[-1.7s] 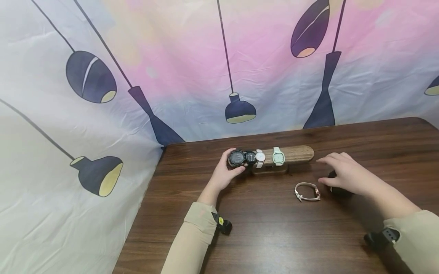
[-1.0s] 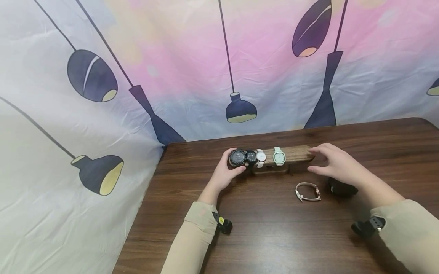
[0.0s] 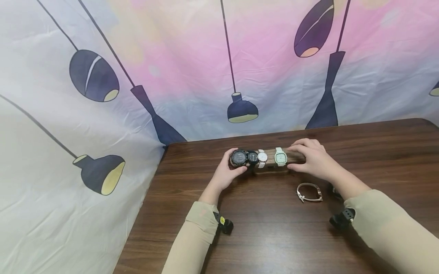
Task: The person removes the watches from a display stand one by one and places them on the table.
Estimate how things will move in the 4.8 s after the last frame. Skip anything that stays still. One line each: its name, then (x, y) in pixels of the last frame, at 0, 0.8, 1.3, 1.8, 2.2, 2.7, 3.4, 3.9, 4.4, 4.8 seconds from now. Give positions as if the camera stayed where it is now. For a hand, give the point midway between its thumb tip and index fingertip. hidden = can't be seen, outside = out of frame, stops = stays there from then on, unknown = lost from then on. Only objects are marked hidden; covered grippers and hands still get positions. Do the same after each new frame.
mint green digital watch: (281, 158) (280, 158) (281, 158) (286, 157) (290, 157) (300, 155) (303, 155) (306, 155) (305, 155) (310, 154)
right hand: (283, 159) (276, 160) (274, 159) (280, 158) (284, 157) (295, 156) (295, 156) (297, 156) (296, 156) (302, 155)

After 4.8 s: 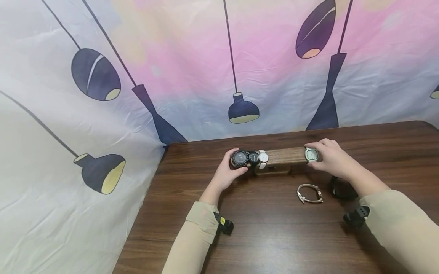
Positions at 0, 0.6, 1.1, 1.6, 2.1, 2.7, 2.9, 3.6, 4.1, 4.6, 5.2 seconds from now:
mint green digital watch: (311, 155) (320, 155) (329, 157) (322, 167) (302, 175) (288, 184) (284, 187) (280, 191) stops
right hand: (303, 155) (313, 156) (322, 160) (315, 169) (296, 176) (283, 185) (281, 187) (281, 192) (283, 194) (283, 194) (283, 181)

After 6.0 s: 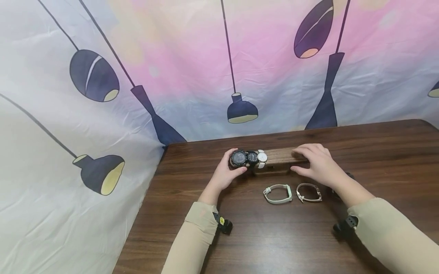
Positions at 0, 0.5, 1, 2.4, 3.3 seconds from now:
left hand: (236, 158) (236, 158) (236, 158) (236, 158) (227, 160)
right hand: (288, 160) (283, 155) stops

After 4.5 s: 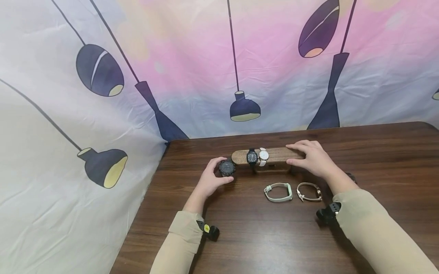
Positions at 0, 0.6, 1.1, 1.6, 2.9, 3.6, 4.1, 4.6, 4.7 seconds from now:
large black round sports watch: hidden (231, 176) (238, 181) (244, 185) (252, 189) stops

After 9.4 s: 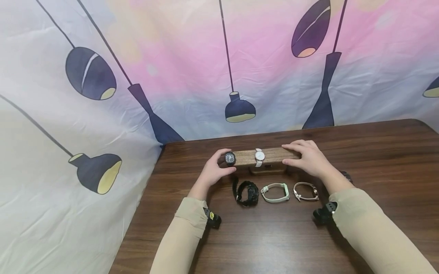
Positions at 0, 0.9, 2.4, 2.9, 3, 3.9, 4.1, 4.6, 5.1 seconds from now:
small black watch: (230, 158) (219, 166) (220, 187) (221, 192) stops
left hand: (228, 159) (218, 167) (219, 188) (223, 193) (223, 194) (224, 194) (222, 188) (218, 173) (220, 164)

